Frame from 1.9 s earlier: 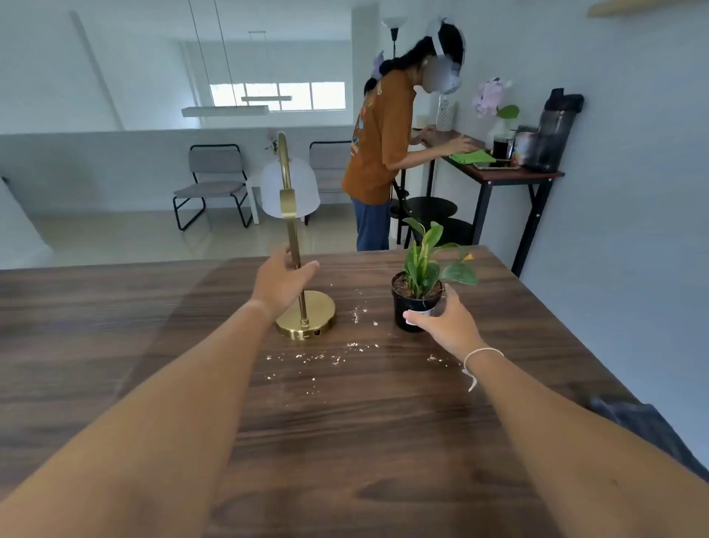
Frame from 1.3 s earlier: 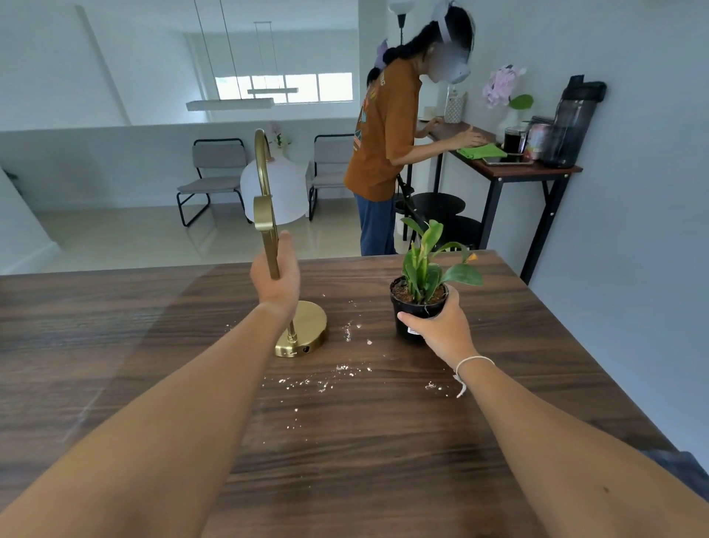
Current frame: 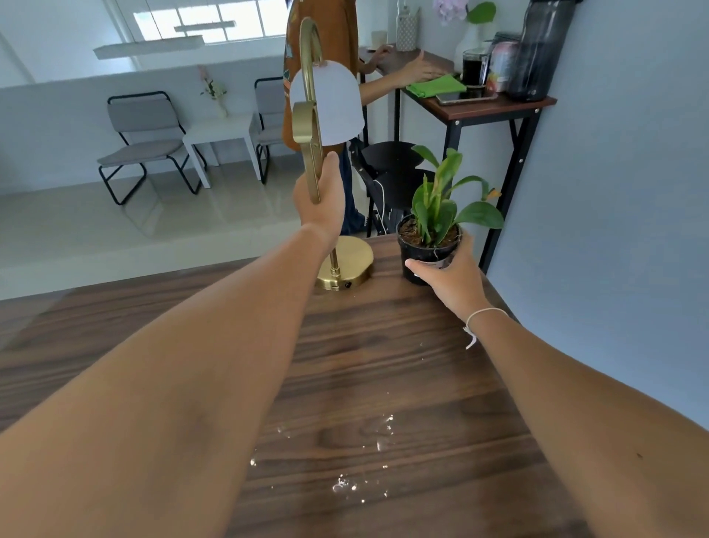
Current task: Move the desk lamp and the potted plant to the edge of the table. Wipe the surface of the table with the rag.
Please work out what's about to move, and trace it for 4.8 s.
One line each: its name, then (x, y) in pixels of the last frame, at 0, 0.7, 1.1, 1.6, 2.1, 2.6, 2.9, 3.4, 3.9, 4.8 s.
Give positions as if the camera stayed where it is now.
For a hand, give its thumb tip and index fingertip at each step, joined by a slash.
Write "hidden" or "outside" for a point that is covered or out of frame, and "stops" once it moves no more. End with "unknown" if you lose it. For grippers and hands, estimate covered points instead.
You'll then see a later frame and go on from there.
brass desk lamp with white shade: (316, 155) (317, 175) stops
dark gray rag: outside outside outside outside (346, 414) (308, 387) outside (118, 418) (76, 446) outside
left hand: (336, 161)/(325, 185) (320, 257)/(303, 239) (256, 434)/(256, 380) (135, 504)/(148, 437) outside/(2, 424) outside outside outside outside outside
right hand: (406, 262)/(443, 229) (448, 302)/(492, 259) outside/(572, 465) outside (312, 378)/(320, 353) (279, 362)/(281, 336) outside (94, 422)/(80, 402) (41, 470)/(25, 452) outside/(15, 519)

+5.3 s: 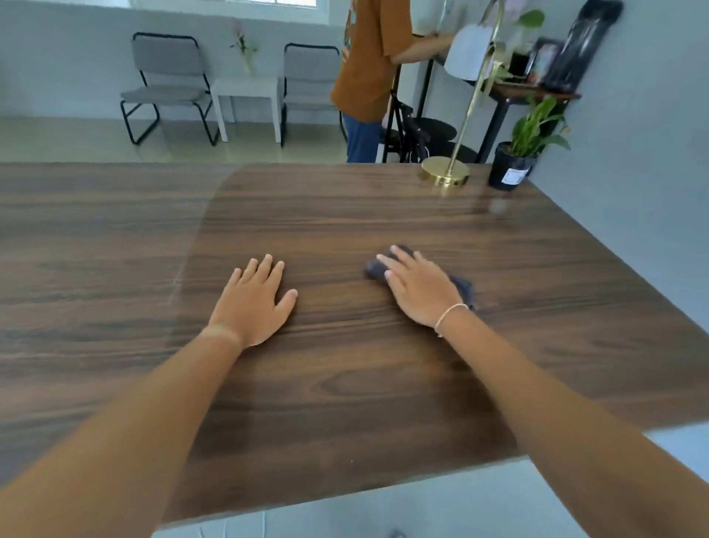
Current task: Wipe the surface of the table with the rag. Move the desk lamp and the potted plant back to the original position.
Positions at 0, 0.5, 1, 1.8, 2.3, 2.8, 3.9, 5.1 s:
brass desk lamp with white shade: (474, 94) (474, 94) (474, 94) (474, 94) (474, 94) (474, 94) (450, 88) (359, 108)
green plant in black pot: (517, 153) (517, 153) (517, 153) (517, 153) (517, 153) (517, 153) (501, 153) (471, 185)
dark gray rag: (419, 280) (508, 320) (629, 313) (504, 215) (447, 304) stops
left hand: (292, 290)/(278, 259) (321, 300)/(310, 270) (370, 292)/(359, 262) (382, 270)/(364, 246) (367, 214)/(353, 194) (436, 168)/(424, 155) (436, 121)/(437, 143) (363, 148)/(373, 177)
right hand: (391, 267)/(384, 249) (480, 298)/(474, 279) (627, 295)/(616, 280) (486, 202)/(474, 195) (453, 234)/(429, 222) (515, 172)/(542, 167) (480, 176)/(499, 159) (453, 210)/(476, 189)

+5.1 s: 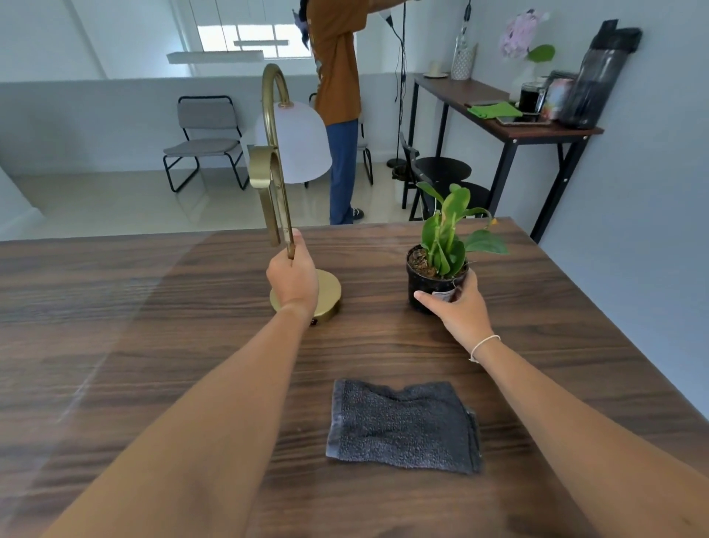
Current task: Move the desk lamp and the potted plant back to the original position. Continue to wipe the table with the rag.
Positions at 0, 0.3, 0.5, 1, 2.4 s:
dark gray rag: (403, 426) (403, 426) (403, 426) (403, 426) (141, 487)
left hand: (296, 231)/(303, 267) (310, 245)/(316, 262) (311, 270)/(292, 257) (395, 390)/(378, 348) outside/(162, 460)
right hand: (416, 293)/(450, 264) (426, 305)/(472, 268) (447, 325)/(494, 286) (487, 397)/(510, 350) (493, 411)/(500, 372)

